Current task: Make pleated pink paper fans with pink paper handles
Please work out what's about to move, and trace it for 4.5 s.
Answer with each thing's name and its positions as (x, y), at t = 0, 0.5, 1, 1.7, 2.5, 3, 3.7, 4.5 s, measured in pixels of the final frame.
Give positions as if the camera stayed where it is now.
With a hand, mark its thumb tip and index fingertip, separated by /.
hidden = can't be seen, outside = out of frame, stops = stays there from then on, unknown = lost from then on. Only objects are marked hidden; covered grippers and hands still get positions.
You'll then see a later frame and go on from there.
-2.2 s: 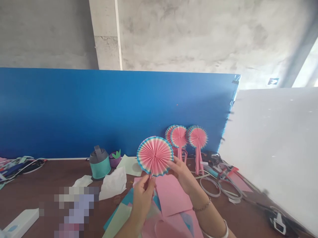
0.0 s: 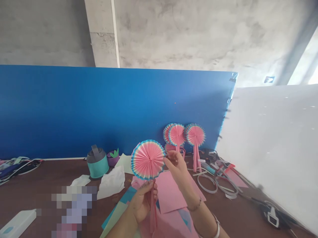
pleated pink paper fan with blue rim and pink handle: (149, 164) (151, 166) (150, 169) (156, 168) (133, 158) (137, 158) (162, 134) (161, 136)
left hand: (154, 181)/(154, 182) (158, 183)/(156, 186) (160, 185)/(159, 187) (161, 186)/(161, 189) (144, 173)/(143, 173) (144, 174)/(143, 174) (145, 176)/(149, 172) (146, 177)/(149, 173)
right hand: (165, 158)/(165, 155) (157, 166)/(156, 167) (158, 166)/(155, 169) (163, 164)/(161, 169) (150, 185)/(149, 192) (149, 186)/(147, 192) (166, 153)/(165, 157) (163, 153)/(163, 157)

